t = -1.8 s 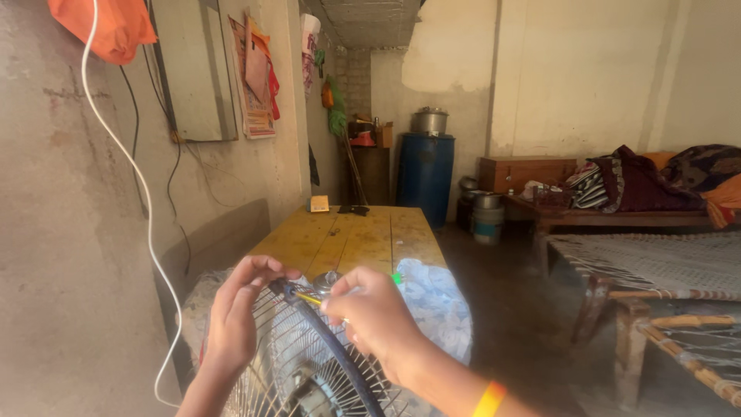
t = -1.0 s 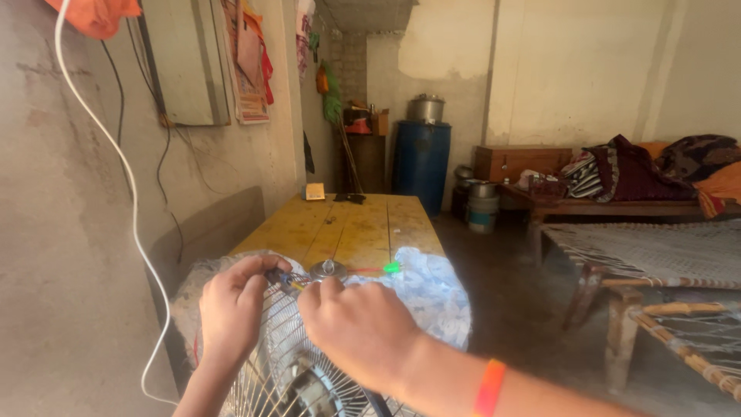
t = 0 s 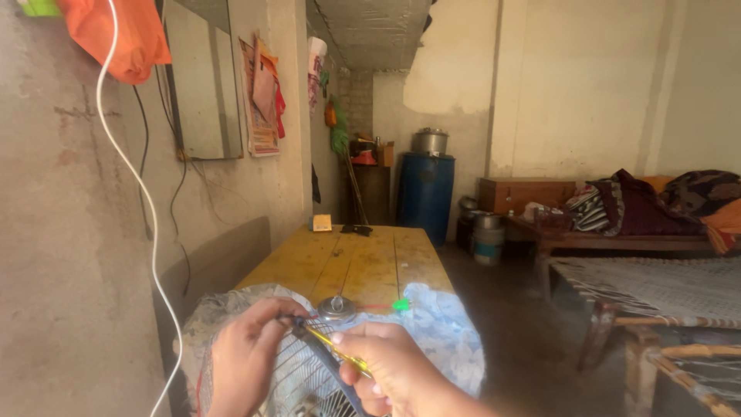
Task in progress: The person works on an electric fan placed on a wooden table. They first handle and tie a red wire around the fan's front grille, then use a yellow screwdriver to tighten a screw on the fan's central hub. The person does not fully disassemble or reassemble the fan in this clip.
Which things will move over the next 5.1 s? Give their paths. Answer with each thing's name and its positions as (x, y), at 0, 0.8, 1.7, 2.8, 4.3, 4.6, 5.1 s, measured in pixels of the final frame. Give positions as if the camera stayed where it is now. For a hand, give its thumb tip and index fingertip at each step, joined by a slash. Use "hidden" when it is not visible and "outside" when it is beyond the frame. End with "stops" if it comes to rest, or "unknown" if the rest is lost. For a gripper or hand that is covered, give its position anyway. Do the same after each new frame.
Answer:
yellow screwdriver: (339, 352) (318, 334) (339, 354) (334, 344) (339, 341) (339, 343) (330, 338)
electric fan with wire grille: (303, 380) (302, 394) (302, 388) (297, 414) (294, 374) stops
left hand: (284, 321)/(299, 312) (290, 315)/(298, 318) (289, 314)/(303, 318) (318, 355)/(320, 303) (283, 334)/(289, 299) (291, 327)/(301, 304) (292, 337)/(295, 305)
right hand: (339, 339)/(337, 351) (354, 365)/(336, 342) (336, 342)/(345, 354) (356, 367)/(346, 341) (349, 345)/(359, 353) (347, 344)/(361, 357) (334, 346)/(339, 343)

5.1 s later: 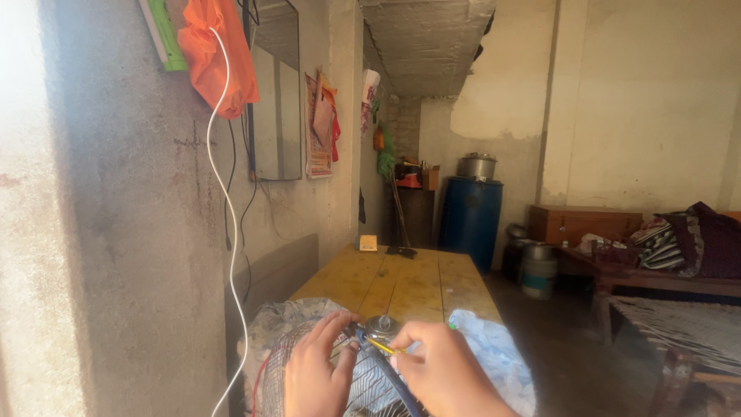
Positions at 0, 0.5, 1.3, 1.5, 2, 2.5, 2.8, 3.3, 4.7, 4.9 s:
yellow screwdriver: (387, 350) (392, 352) (397, 357) (396, 359) (388, 356) (396, 367) (394, 367) (393, 374) (375, 353) (386, 357)
left hand: (351, 345)/(355, 316) (346, 342)/(352, 316) (346, 344)/(357, 315) (343, 340)/(356, 314) (341, 346)/(354, 316) (337, 345)/(355, 315) stops
right hand: (390, 358)/(394, 356) (387, 371)/(382, 346) (401, 367)/(403, 358) (401, 371)/(401, 361) (398, 368)/(397, 357) (394, 385)/(395, 363) (388, 383)/(386, 363) (405, 395)/(389, 361) (396, 390)/(381, 361) (406, 390)/(387, 379)

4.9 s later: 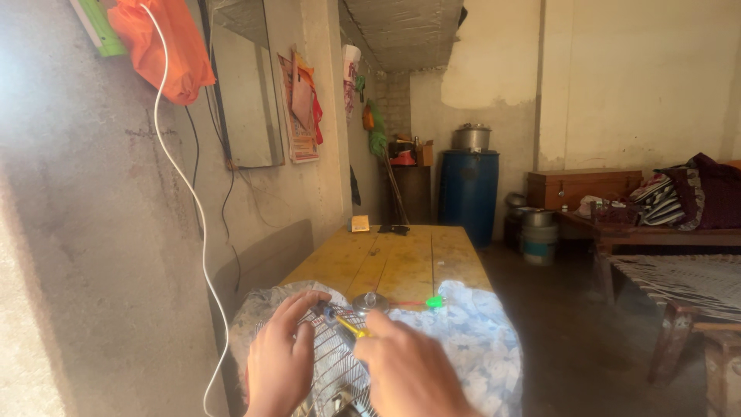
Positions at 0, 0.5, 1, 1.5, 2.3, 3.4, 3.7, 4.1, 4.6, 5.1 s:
yellow screwdriver: (357, 331) (365, 331) (342, 320) (348, 322) (358, 323) (373, 327) (373, 334) (387, 337) (382, 338) (359, 370)
electric fan with wire grille: (331, 371) (332, 368) (330, 366) (335, 379) (353, 395) (341, 373) (339, 373) (338, 373) (331, 366) (322, 368)
left hand: (304, 327)/(323, 295) (305, 326)/(325, 294) (311, 322)/(323, 294) (347, 335)/(356, 315) (345, 328)/(354, 304) (351, 331)/(338, 266) (354, 335)/(333, 270) (346, 330)/(322, 272) (319, 346)/(321, 306) (304, 341)/(314, 310)
right hand: (377, 361)/(359, 352) (363, 346)/(362, 329) (369, 357)/(363, 338) (376, 346)/(357, 329) (363, 337)/(376, 338) (375, 353)/(366, 318) (380, 351)/(381, 340) (388, 348)/(385, 336) (376, 352)/(383, 318) (359, 380)/(366, 351)

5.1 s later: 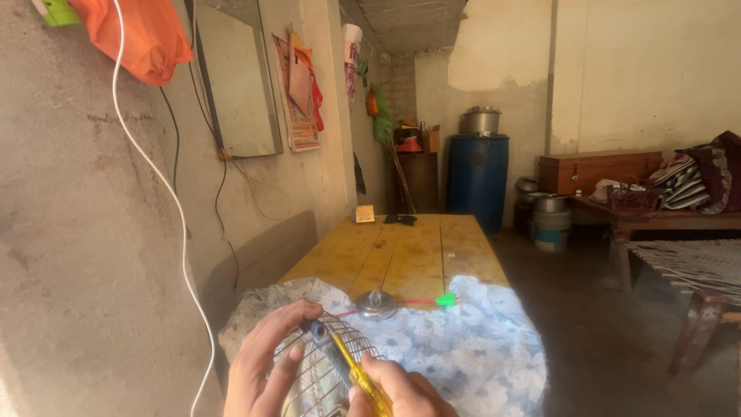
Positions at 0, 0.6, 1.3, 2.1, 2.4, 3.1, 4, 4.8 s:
yellow screwdriver: (359, 375) (354, 377) (352, 371) (354, 370) (359, 366) (353, 361) (363, 372) (369, 361)
right hand: (359, 387)/(367, 354) (353, 389)/(362, 354) (360, 389)/(359, 356) (366, 391)/(358, 352) (370, 389)/(364, 350) (368, 383)/(360, 354) (385, 404)/(363, 360) (376, 382)/(374, 343)

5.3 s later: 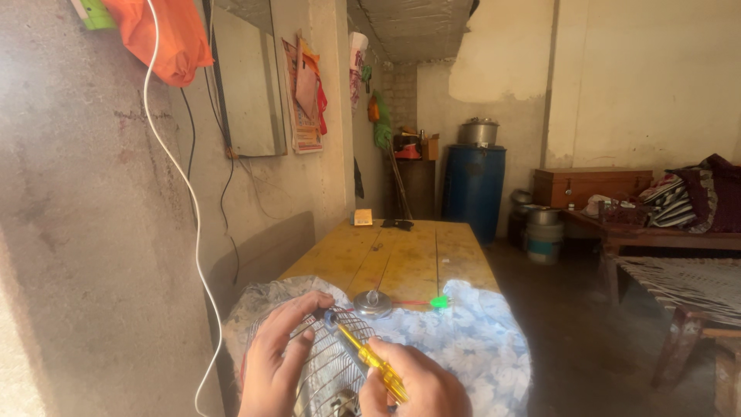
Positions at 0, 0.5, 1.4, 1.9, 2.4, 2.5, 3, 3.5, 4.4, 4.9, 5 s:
yellow screwdriver: (369, 357) (371, 358) (372, 359) (372, 359) (373, 353) (360, 360) (353, 348) (338, 324) (372, 324) (361, 343) (358, 340)
electric fan with wire grille: (328, 371) (327, 372) (327, 374) (326, 375) (325, 375) (324, 374) (322, 371) (322, 372) (347, 404) (350, 397) (346, 398)
left hand: (309, 334)/(321, 303) (308, 335)/(322, 305) (309, 337)/(322, 307) (308, 338)/(321, 307) (307, 338)/(319, 307) (307, 339)/(318, 305) (306, 337)/(318, 303) (306, 338)/(317, 305) (339, 324)/(348, 309) (338, 331)/(348, 321) (335, 334)/(348, 315)
right hand: (375, 375)/(373, 339) (375, 379)/(374, 336) (372, 374)/(375, 335) (378, 379)/(377, 337) (372, 363)/(370, 331) (366, 376)/(362, 340) (363, 374)/(357, 344) (358, 371)/(358, 336) (354, 328)/(371, 324) (359, 354)/(357, 334) (365, 358)/(364, 336)

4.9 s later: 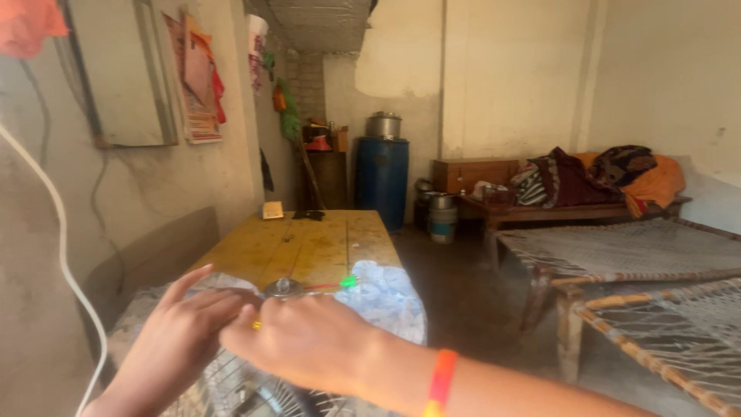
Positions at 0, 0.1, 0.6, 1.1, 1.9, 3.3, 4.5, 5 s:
yellow screwdriver: (256, 326) (253, 323) (240, 311) (228, 301) hidden (249, 316) (253, 313) hidden
electric fan with wire grille: (252, 385) (248, 387) (235, 374) (227, 367) (224, 369) (224, 343) (226, 354) (230, 361)
left hand: (237, 320)/(248, 308) (234, 324)/(247, 302) (242, 319)/(266, 284) (247, 312)/(214, 227) (235, 314)/(228, 239) (244, 314)/(231, 240) (248, 321)/(248, 246) (239, 318)/(241, 244)
right hand: (254, 337)/(251, 317) (263, 341)/(262, 320) (270, 332)/(264, 318) (263, 327)/(253, 314) (256, 332)/(253, 324) (235, 321)/(240, 301) (249, 319)/(246, 307) (248, 309)/(248, 308)

